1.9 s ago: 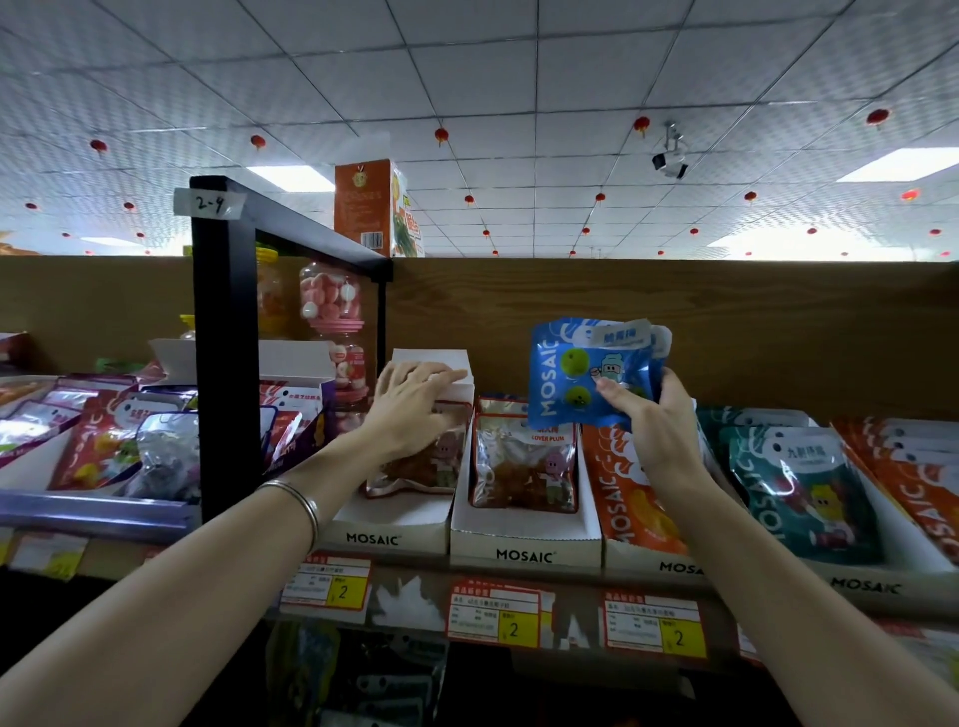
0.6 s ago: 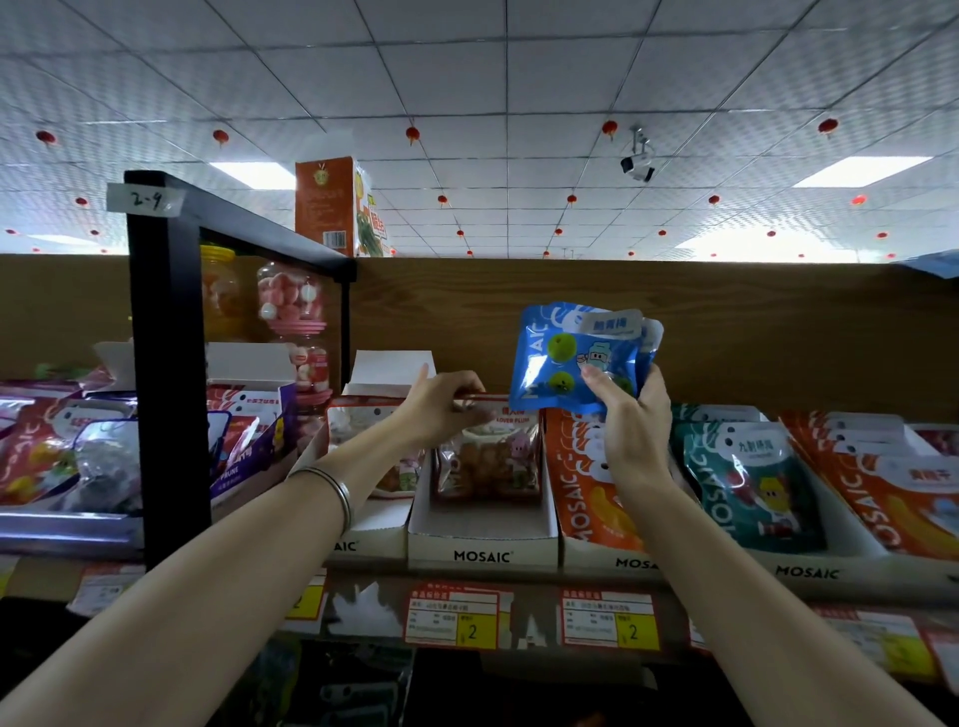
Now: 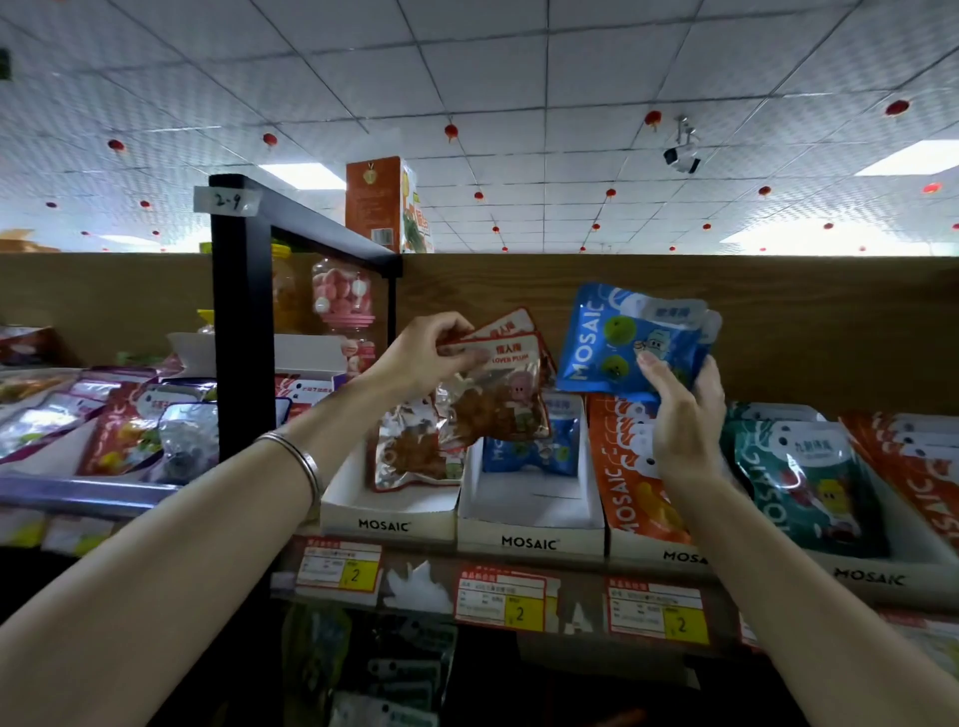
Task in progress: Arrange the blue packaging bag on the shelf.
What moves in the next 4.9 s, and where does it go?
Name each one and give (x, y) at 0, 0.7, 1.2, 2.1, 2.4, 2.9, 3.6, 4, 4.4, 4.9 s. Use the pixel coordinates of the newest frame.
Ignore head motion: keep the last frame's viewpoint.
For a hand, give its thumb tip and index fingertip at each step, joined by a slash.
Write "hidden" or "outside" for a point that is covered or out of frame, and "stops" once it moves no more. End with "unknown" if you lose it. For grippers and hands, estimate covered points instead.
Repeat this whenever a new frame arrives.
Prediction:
blue MOSAIC snack bags: (632, 343) (586, 372) (567, 382) (555, 385) (544, 391) (536, 389) (529, 418) (521, 424) (527, 451) (522, 456)
red-edged clear bags of brown plums: (491, 387) (417, 408) (414, 452) (417, 472) stops
left hand: (490, 353)/(480, 346) (418, 366)/(410, 359) (427, 412)/(423, 401) (505, 385)/(497, 367) (525, 374)/(520, 374) (524, 374)/(496, 333) (509, 385)/(500, 370) (507, 375)/(482, 387) (518, 405)/(496, 396) (522, 406)/(505, 359)
right hand: (642, 353)/(658, 338) (604, 370)/(612, 360) (588, 379)/(593, 369) (571, 382)/(577, 371) (556, 388)/(564, 375) (547, 395)/(574, 350) (537, 415)/(560, 393) (531, 438)/(540, 363) (540, 448)/(555, 404) (535, 427)/(547, 368)

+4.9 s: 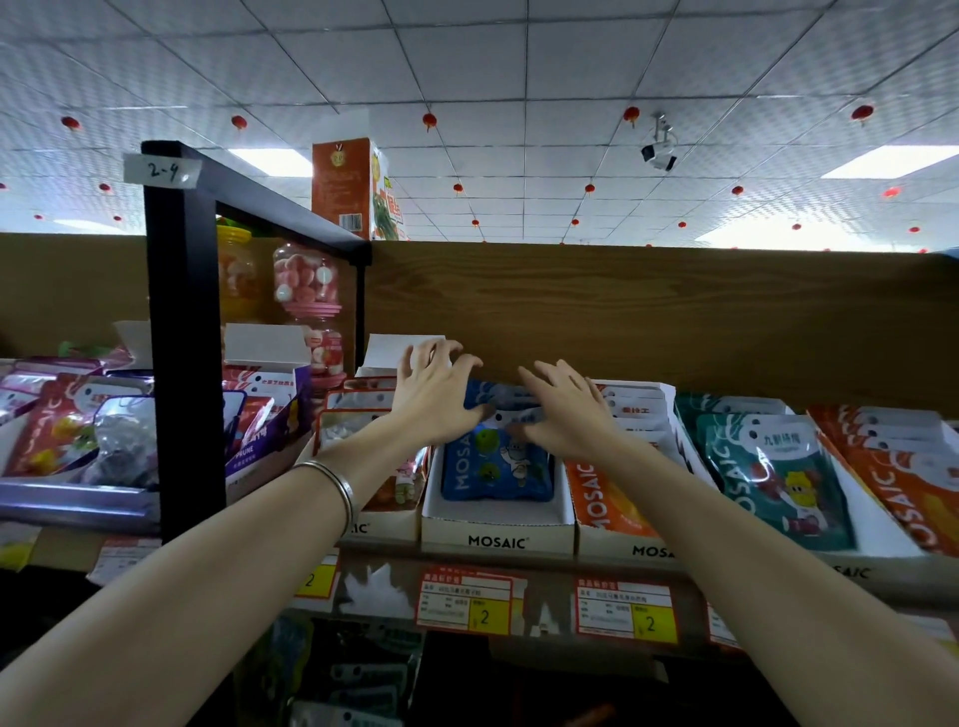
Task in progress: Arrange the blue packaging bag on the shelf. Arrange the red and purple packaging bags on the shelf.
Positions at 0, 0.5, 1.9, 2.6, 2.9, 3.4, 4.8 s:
red MOSAIC snack bag: (63, 427) (63, 427) (63, 427) (82, 436) (71, 431) (62, 423) outside
purple sour plum bag: hidden hidden hidden (49, 375) (49, 375) hidden (66, 431)
left hand: (493, 399)/(477, 351) (466, 393)/(441, 327) outside (58, 434)/(74, 383) (47, 439)/(70, 384) (29, 433)/(51, 363) outside
right hand: (507, 421)/(519, 360) (480, 403)/(495, 337) (2, 410)/(38, 350) (88, 394)/(115, 353) (84, 393)/(111, 354) (85, 374)/(111, 335) (80, 428)/(110, 382)

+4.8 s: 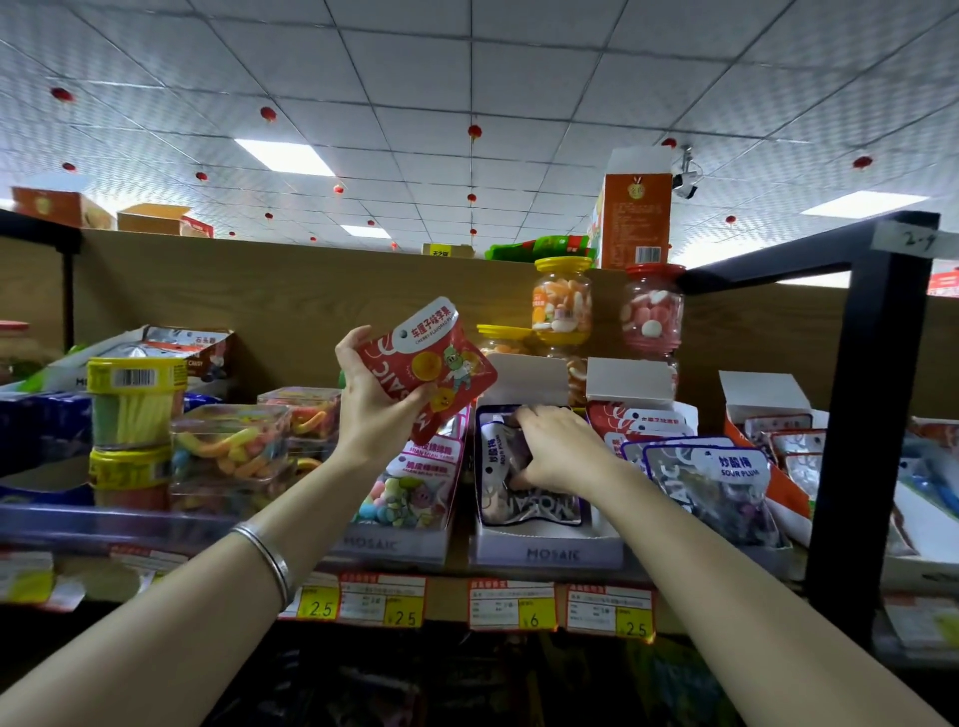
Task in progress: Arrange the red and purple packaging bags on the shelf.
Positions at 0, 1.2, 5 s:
purple sour plum bag: (517, 477) (518, 452) hidden
bunch of purple sour plum bags: (712, 489) (712, 489) (543, 467)
right hand: (515, 472)/(515, 421) (512, 428)/(529, 366) (494, 377)/(512, 407)

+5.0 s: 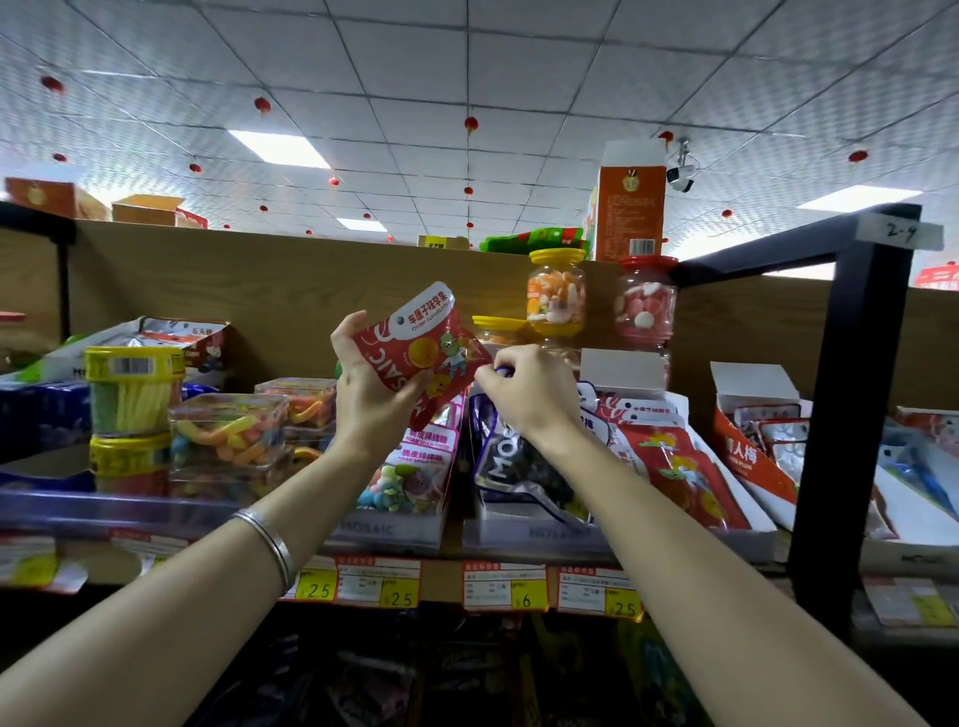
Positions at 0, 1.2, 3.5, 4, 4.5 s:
bunch of purple sour plum bags: (536, 454) (531, 474) stops
right hand: (489, 366)/(507, 395) (499, 455)/(507, 391) (651, 388)/(661, 385) (655, 425)/(666, 394) (635, 487)/(659, 404)

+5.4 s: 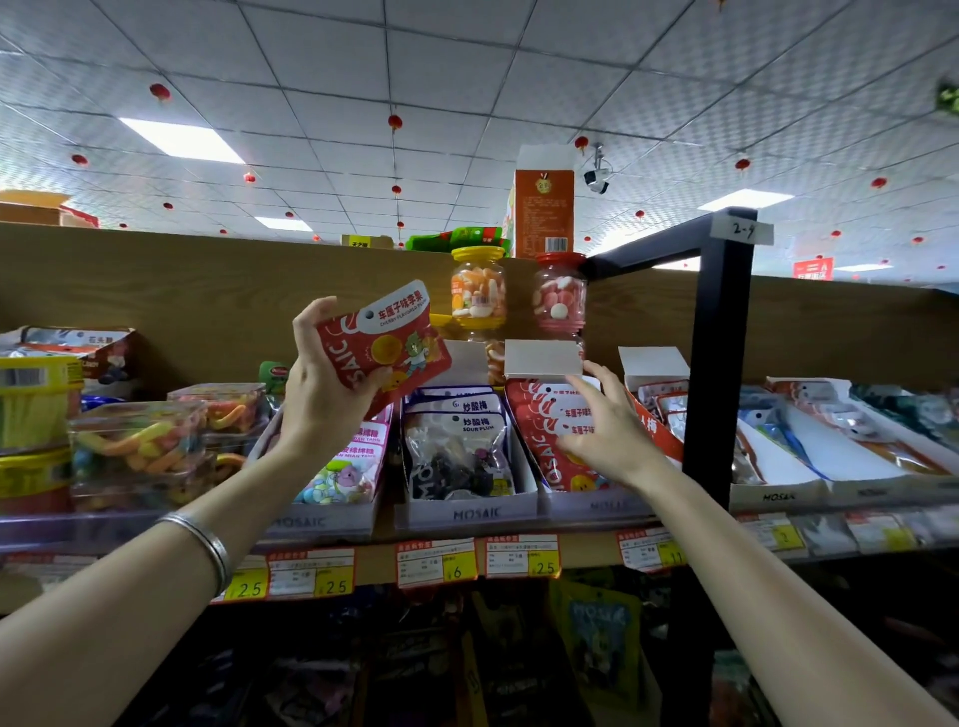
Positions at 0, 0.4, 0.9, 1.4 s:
red MOSAIC snack bag: (384, 346) (531, 370) (603, 430) (603, 446)
left hand: (389, 369)/(335, 303) (527, 395)/(487, 309) (598, 441)/(593, 373) (599, 468)/(578, 397)
right hand: (559, 430)/(568, 369) (664, 398)/(642, 379) (740, 401)/(709, 400) (743, 408)/(714, 401)

